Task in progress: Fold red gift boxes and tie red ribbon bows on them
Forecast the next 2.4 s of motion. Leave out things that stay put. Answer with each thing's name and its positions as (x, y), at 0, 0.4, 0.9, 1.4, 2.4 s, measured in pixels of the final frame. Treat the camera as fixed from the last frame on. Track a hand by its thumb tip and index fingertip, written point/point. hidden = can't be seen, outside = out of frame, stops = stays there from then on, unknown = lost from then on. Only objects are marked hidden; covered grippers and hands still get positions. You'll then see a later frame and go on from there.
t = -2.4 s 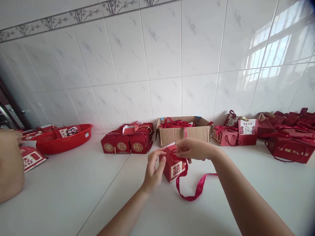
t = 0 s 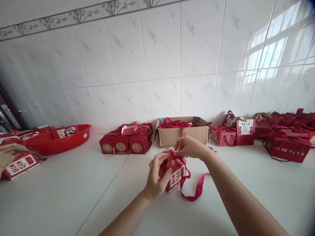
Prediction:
red satin ribbon: (186, 181) (185, 181) (178, 171) (186, 156) (191, 168)
left hand: (171, 168)/(169, 156) (171, 170)/(167, 152) (159, 156)/(163, 155) (164, 159)/(158, 148) (167, 163)/(162, 150)
right hand: (176, 154)/(177, 152) (173, 154)/(174, 155) (175, 133)/(179, 138) (177, 130)/(179, 136) (168, 151)/(173, 155)

